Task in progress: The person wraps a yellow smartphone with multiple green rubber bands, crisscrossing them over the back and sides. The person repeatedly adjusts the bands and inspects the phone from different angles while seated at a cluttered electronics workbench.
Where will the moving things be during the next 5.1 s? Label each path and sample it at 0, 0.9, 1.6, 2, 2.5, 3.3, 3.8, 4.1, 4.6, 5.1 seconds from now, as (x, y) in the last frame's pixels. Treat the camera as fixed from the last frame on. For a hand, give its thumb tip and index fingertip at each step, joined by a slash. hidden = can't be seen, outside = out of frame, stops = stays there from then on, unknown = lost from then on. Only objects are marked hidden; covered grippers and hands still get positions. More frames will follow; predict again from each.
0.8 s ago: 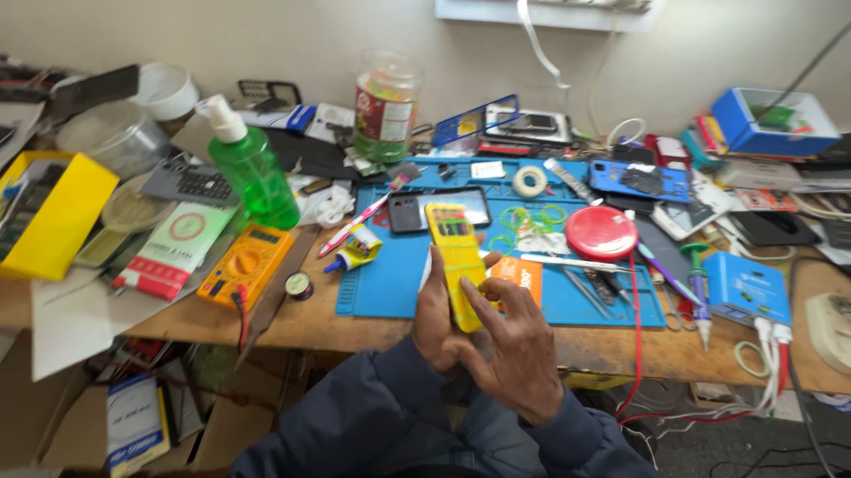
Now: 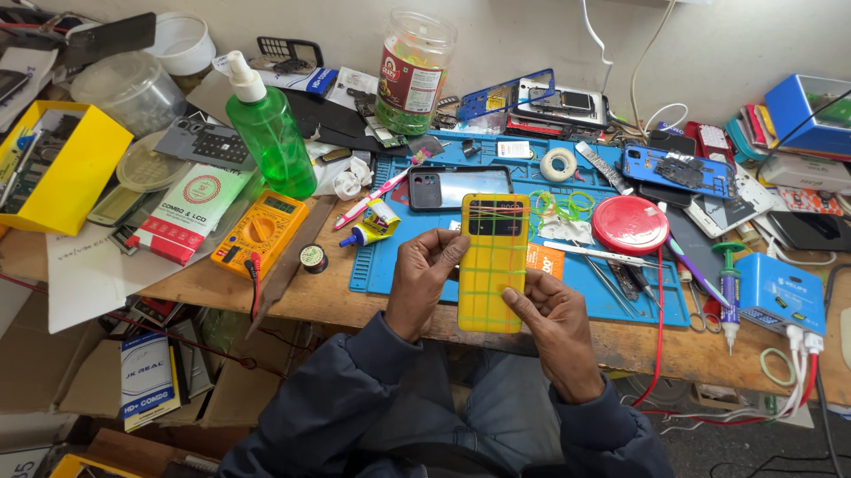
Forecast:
yellow smartphone wrapped in rubber bands: (492, 263) (507, 279) (503, 294) (526, 293) (442, 276) (401, 264) (425, 259) (393, 258) (427, 268) (476, 250)
clear phone case with black rim: (459, 187) (459, 187) (459, 187) (459, 187) (459, 187) (509, 184) (497, 208) (474, 243) (519, 224) hidden
left hand: (463, 241)/(473, 242) (490, 253)/(495, 244) (493, 240)/(502, 248) (484, 246)/(492, 220) (385, 268)/(426, 230) (347, 260)/(386, 224) (359, 252)/(410, 217) (337, 254)/(377, 213) (378, 251)/(417, 227) (429, 237)/(471, 217)
right hand: (506, 293)/(500, 271) (535, 262)/(525, 251) (540, 263)/(534, 245) (537, 303)/(531, 277) (498, 253)/(494, 221) (539, 192)/(532, 185) (520, 242)/(527, 216) (471, 290)/(483, 256) (553, 231)/(544, 227) (484, 295)/(508, 233)

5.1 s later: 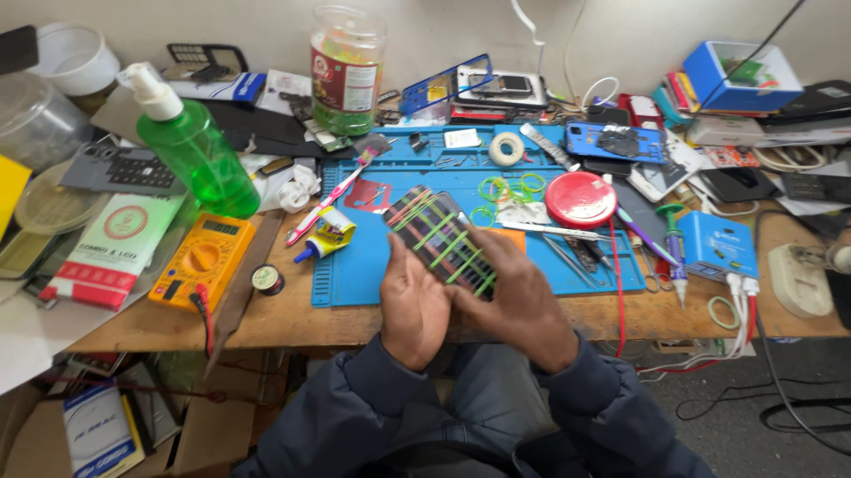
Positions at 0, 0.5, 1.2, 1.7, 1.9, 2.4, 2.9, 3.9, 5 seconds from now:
yellow smartphone wrapped in rubber bands: (443, 243) (468, 244) stops
bunch of green rubber bands: (509, 191) (509, 191) (529, 184) (519, 186) (529, 180) (505, 184) (505, 85) hidden hidden
clear plastic jar with red label: (347, 73) (347, 73) (347, 73) (347, 73) (347, 73) (347, 73) (347, 73) (347, 73) (416, 109)
round red jar lid: (580, 199) (580, 199) (580, 199) (580, 199) (580, 199) (580, 199) (580, 199) (580, 199) (494, 89)
left hand: (392, 237)/(434, 211) (371, 252)/(361, 211) (381, 259)/(364, 219) (382, 256)/(369, 219) (381, 257)/(370, 222) (380, 256)/(370, 221) (381, 262)/(370, 226) (366, 207)/(316, 147) (434, 155)/(380, 69)
right hand: (455, 290)/(473, 223) (505, 214)/(512, 187) (541, 172)/(532, 164) (537, 185)/(532, 177) (547, 170)/(537, 162) (508, 182)/(504, 175) (501, 69)/(491, 63) (523, 65)/(528, 63) (479, 148)/(479, 42)

